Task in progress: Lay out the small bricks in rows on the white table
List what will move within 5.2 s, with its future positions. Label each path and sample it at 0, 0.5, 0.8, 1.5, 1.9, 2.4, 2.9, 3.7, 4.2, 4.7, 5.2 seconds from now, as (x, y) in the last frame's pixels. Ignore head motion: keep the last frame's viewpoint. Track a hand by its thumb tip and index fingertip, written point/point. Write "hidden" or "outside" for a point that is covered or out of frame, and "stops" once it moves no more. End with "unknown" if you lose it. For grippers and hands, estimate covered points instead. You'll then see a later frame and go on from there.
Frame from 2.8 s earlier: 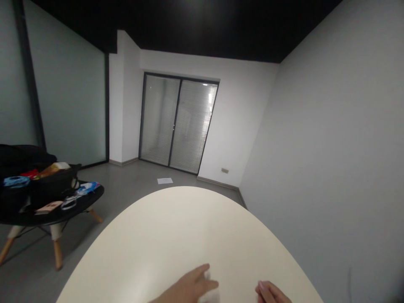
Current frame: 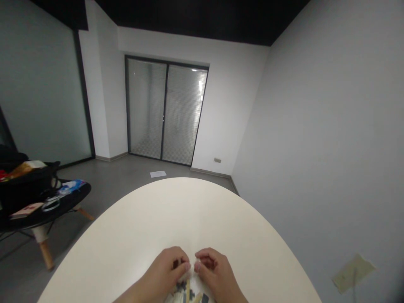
small white brick: (192, 263) (191, 261) (191, 259) (231, 240) hidden hidden hidden (231, 235) stops
small white brick: hidden hidden hidden hidden hidden hidden (195, 287) (190, 263) (190, 259) (190, 259) (226, 239)
left hand: (187, 266)/(188, 271) (192, 259)/(185, 267) (193, 252)/(185, 265) (189, 247)/(190, 263) (188, 275)/(193, 278) (186, 292)/(188, 297) (184, 296)/(196, 288) (191, 267)/(185, 264) (191, 259)/(185, 260) (190, 258)/(185, 259) (190, 256)/(185, 257)
right hand: (195, 266)/(196, 259) (197, 268)/(194, 263) (199, 265)/(191, 266) (235, 241)/(233, 242) (234, 240)/(231, 238) (236, 241)/(230, 237) (235, 237)/(231, 231) (200, 270)/(192, 272) (198, 268)/(190, 269) (199, 266)/(191, 267) (227, 238)/(226, 237)

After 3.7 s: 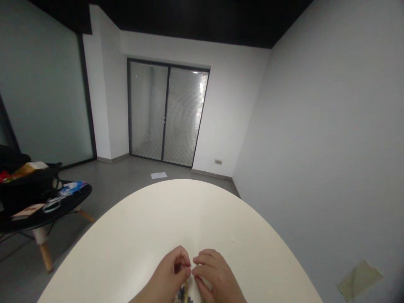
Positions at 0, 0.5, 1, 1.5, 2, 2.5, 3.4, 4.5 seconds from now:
small white brick: (191, 267) (191, 263) (191, 263) (227, 243) (240, 242) (236, 238) stops
left hand: (191, 271)/(186, 268) (191, 263)/(185, 264) (191, 262)/(185, 263) (191, 260)/(186, 261) (190, 261)/(186, 262) (189, 263)/(187, 264) (185, 261)/(187, 263) (161, 299)/(167, 293)
right hand: (201, 275)/(192, 276) (199, 272)/(191, 274) (200, 271)/(191, 271) (229, 242)/(227, 240) (245, 244)/(243, 245) (242, 244)/(236, 241) (243, 247)/(235, 240) (222, 254)/(213, 253)

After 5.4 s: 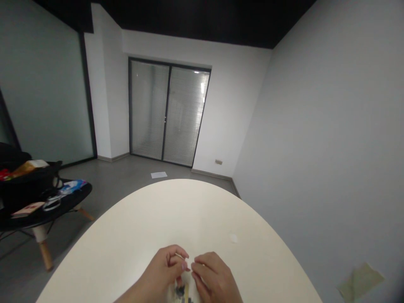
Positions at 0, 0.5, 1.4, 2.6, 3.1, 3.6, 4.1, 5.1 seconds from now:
flat white brick: (189, 263) (193, 257) hidden (241, 239) stops
long thin tan brick: (187, 294) (187, 294) (187, 294) (187, 294) (187, 294) (187, 294) (187, 294) (191, 282)
left hand: (191, 265)/(187, 262) (190, 263)/(186, 256) (187, 266)/(184, 266) (189, 266)/(184, 267) (189, 266)/(184, 267) (189, 267)/(184, 268) (178, 277)/(185, 278) (190, 274)/(186, 273)
right hand: (196, 272)/(189, 270) (203, 265)/(196, 263) (236, 239)/(234, 238) (246, 245)/(243, 244) (245, 246)/(240, 241) (244, 245)/(239, 243) (232, 245)/(227, 243) (198, 277)/(197, 271)

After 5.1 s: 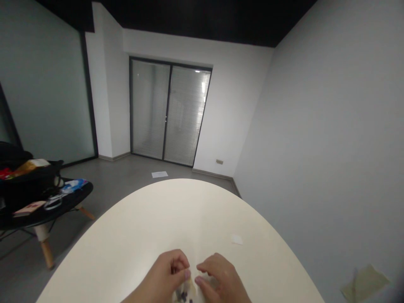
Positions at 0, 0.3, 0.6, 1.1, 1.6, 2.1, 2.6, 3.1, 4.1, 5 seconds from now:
long thin tan brick: (192, 284) (195, 277) (192, 273) (232, 253) (236, 252) stops
long thin tan brick: hidden hidden hidden hidden hidden hidden hidden hidden (198, 285) (191, 274)
left hand: (190, 275)/(186, 274) (194, 268)/(186, 270) (191, 269)/(188, 265) (191, 272)/(187, 273) outside outside outside outside (186, 292)/(189, 291) (192, 273)/(187, 270)
right hand: (199, 278)/(198, 272) (195, 280)/(193, 279) (200, 277)/(193, 278) (232, 251)/(227, 252) (242, 257)/(235, 258) (240, 254)/(234, 260) (242, 246)/(237, 247) (244, 246)/(239, 246) (220, 257)/(214, 256) (198, 278)/(193, 279)

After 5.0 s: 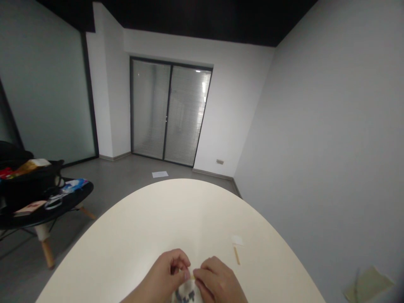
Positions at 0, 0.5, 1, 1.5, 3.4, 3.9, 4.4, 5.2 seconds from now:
long thin tan brick: (192, 274) (232, 246) (242, 252) (239, 251) stops
right hand: (198, 279)/(194, 280) (234, 248)/(230, 246) (249, 256)/(243, 258) (241, 251)/(238, 260) (240, 245)/(236, 255) (239, 245)/(236, 256) (237, 245)/(234, 253) (194, 293)/(193, 283)

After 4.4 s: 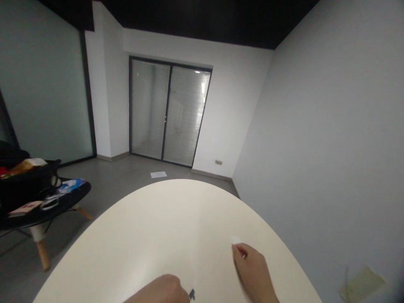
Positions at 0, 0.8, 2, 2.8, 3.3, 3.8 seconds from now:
wide tan brick: hidden (192, 284) (193, 280) (231, 274) (236, 272) (236, 271)
left hand: outside (184, 288)/(181, 281) (195, 275)/(188, 267) unknown
right hand: (235, 245)/(231, 254) (192, 294)/(191, 284) (195, 292)/(187, 270) (241, 282)/(235, 281) (245, 279)/(240, 279) (245, 277)/(239, 280)

